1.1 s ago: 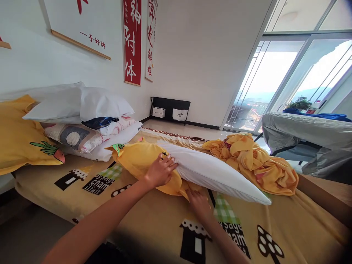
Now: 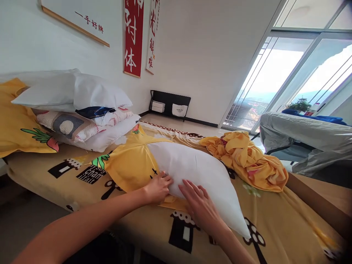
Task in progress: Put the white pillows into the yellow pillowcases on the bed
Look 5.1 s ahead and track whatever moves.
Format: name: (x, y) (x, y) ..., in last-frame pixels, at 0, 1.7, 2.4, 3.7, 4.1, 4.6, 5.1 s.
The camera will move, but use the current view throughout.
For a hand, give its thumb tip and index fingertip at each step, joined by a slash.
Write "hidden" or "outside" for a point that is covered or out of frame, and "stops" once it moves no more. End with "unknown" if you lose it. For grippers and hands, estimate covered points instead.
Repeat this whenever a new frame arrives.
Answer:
white pillow with a navy patch: (194, 170) (190, 178) (189, 182) (208, 185) (203, 185) (199, 176) (201, 180)
yellow pillowcase with carrot print: (132, 161) (130, 166) (129, 160) (126, 139) (135, 140) (139, 142) (139, 140)
left hand: (167, 196)/(165, 192) (168, 180)/(163, 181) (168, 181)/(163, 186) (159, 131)/(164, 129) (180, 119)/(181, 120) (188, 131)/(188, 133) (192, 141)/(193, 142)
right hand: (192, 201)/(180, 188) (175, 203)/(169, 209) unknown

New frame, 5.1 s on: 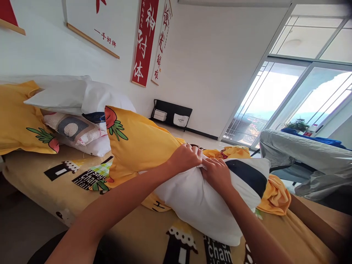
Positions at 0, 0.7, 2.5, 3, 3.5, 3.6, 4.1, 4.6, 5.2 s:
white pillow with a navy patch: (201, 194) (212, 190) (185, 213) (179, 208) stops
yellow pillowcase with carrot print: (140, 147) (143, 146) (182, 155) (179, 157) (191, 158) (191, 160) (185, 162) (181, 169) (180, 155)
left hand: (193, 152)/(194, 154) (161, 168)/(165, 171) (172, 174)/(175, 166) (156, 141)/(154, 137) (166, 148)/(162, 150) (157, 141)/(155, 144) (150, 157)/(144, 161) (163, 158)/(161, 155) (152, 132)/(152, 132)
right hand: (203, 166)/(198, 163) (238, 171)/(238, 156) unknown

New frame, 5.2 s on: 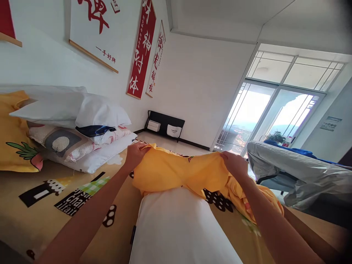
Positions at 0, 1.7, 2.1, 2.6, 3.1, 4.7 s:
white pillow with a navy patch: (176, 227) (185, 163) (165, 202) (164, 210) (162, 219) (172, 215)
left hand: (150, 148)/(150, 147) (149, 148)/(147, 139) (137, 185)/(139, 180) unknown
right hand: (221, 155)/(222, 158) (222, 165)/(214, 161) (193, 198)/(188, 195) unknown

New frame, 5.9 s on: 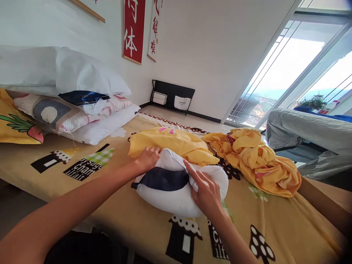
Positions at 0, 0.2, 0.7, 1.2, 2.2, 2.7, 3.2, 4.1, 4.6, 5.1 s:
white pillow with a navy patch: (176, 187) (175, 185) (173, 181) (171, 181) (171, 175) (183, 173) (187, 171) (198, 168) (206, 171) (202, 171)
yellow pillowcase with carrot print: (173, 142) (174, 142) (171, 142) (168, 142) (169, 138) (173, 139) (173, 136) (178, 132) (178, 131) (176, 134)
right hand: (197, 184)/(185, 161) (196, 181)/(183, 158) (192, 171)/(175, 154) (185, 173)/(167, 158) (174, 156)/(171, 158) (198, 159)/(194, 150) (206, 158)/(203, 148) (221, 155)/(223, 150) (180, 161)/(177, 148) (173, 157)/(171, 145)

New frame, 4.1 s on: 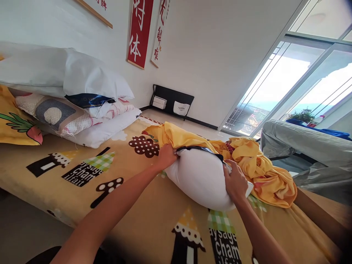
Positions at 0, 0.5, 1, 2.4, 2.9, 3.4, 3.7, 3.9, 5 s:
white pillow with a navy patch: (201, 176) (212, 180) (206, 179) (215, 182) (220, 181) (226, 184) (227, 186) (229, 187) (192, 182)
yellow pillowcase with carrot print: (184, 139) (187, 139) (184, 142) (189, 139) (201, 133) (212, 133) (215, 137) (218, 137) (183, 145)
left hand: (176, 155)/(176, 150) (172, 151)/(173, 150) (161, 158)/(162, 152) (167, 161)/(173, 152) (185, 149)/(186, 145) (194, 146)/(199, 144) (195, 148)/(199, 150) (194, 148)/(197, 149) (168, 235)/(166, 230)
right hand: (225, 164)/(226, 159) (185, 169)/(182, 155) (177, 165)/(175, 152) (189, 166)/(189, 154) (205, 165)/(209, 151) (214, 167)/(209, 154) (212, 163)/(210, 154) (216, 161)/(217, 160) (201, 189)/(200, 172)

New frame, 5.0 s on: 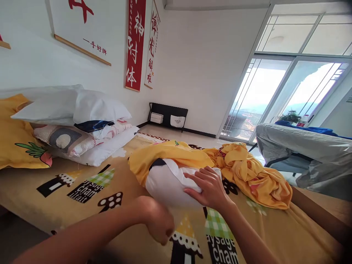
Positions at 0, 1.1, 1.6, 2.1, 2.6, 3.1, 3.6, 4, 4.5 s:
white pillow with a navy patch: (176, 183) (153, 183) (152, 178) (151, 183) (152, 191) (144, 185) (146, 189) (147, 184) (136, 178)
yellow pillowcase with carrot print: (168, 154) (146, 150) (146, 148) (146, 148) (146, 148) (146, 148) (147, 151) (144, 150) (133, 143)
left hand: (162, 237)/(161, 232) (116, 143)/(112, 142) unknown
right hand: (183, 188)/(183, 175) (108, 239)/(122, 226) (107, 237)/(108, 225) (157, 199)/(167, 165) (162, 189)/(163, 185) (147, 176)/(154, 181) (149, 175)/(150, 174) (154, 165)/(156, 170) (156, 177)/(161, 164)

